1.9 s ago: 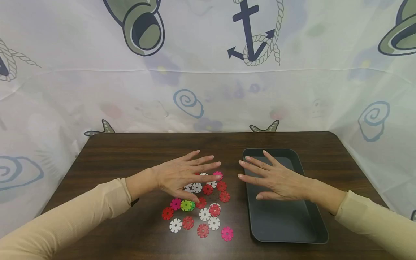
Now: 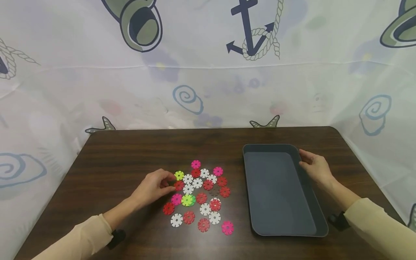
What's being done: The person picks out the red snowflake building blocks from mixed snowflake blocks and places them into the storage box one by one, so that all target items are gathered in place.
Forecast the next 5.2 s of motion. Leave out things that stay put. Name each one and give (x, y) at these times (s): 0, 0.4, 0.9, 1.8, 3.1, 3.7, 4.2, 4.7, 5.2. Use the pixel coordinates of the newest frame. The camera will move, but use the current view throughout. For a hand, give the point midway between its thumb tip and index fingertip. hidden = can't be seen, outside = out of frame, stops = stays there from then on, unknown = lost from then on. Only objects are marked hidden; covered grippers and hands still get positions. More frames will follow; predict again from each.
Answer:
red snowflake block: (179, 186) (179, 186) (179, 184) (178, 184) (212, 166) (248, 157) (274, 156) (277, 157) (281, 161)
left hand: (170, 185) (172, 186) (176, 185) (176, 185) (208, 165) (244, 156) (267, 154) (270, 156) (274, 159)

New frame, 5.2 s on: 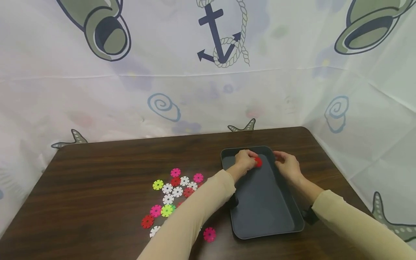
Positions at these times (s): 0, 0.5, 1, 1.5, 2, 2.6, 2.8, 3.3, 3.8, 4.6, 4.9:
left hand: (251, 161) (249, 162) (250, 161) (248, 160) (249, 155) (234, 157) (225, 161) (205, 174) (185, 184) (166, 194) (158, 198)

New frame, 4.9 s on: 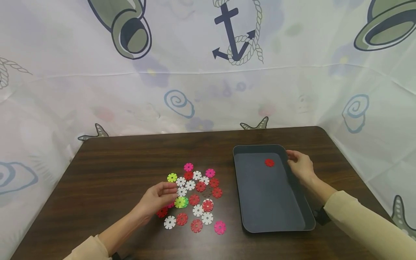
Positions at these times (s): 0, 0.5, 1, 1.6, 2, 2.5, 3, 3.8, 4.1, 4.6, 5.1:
red snowflake block: (162, 212) (162, 212) (162, 212) (163, 211) (163, 211) (163, 211) (164, 210) (165, 210) (168, 205) (193, 183) (222, 171)
left hand: (172, 190) (162, 197) (156, 204) (158, 208) (160, 210) (159, 211) (160, 210) (159, 209) (163, 203) (188, 182) (217, 170)

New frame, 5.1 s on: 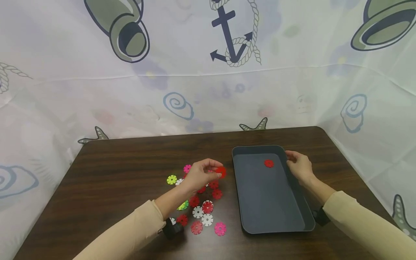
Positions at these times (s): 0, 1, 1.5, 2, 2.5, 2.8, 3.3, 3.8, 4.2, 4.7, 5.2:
red snowflake block: (221, 173) (267, 168) (275, 172) (273, 173) stops
left hand: (216, 172) (262, 167) (270, 171) (267, 173) (266, 172) (266, 171) (266, 171) (266, 171) (271, 166) (261, 163) (243, 163)

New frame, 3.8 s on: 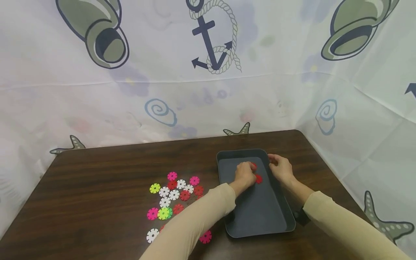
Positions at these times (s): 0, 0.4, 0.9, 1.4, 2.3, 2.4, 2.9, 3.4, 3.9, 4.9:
left hand: (249, 174) (253, 169) (244, 166) (226, 167) (184, 171) (181, 172) (170, 178) (166, 182) stops

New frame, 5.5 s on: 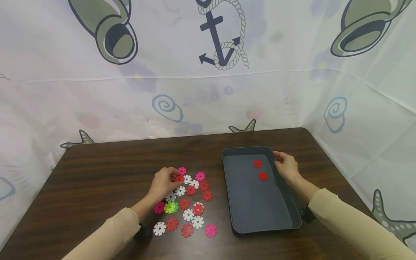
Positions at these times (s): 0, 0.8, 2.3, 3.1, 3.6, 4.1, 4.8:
red snowflake block: (179, 179) (181, 179) (200, 173) (245, 177) (262, 184) (267, 188) (267, 189)
left hand: (175, 179) (177, 179) (195, 172) (240, 175) (257, 183) (261, 187) (261, 187)

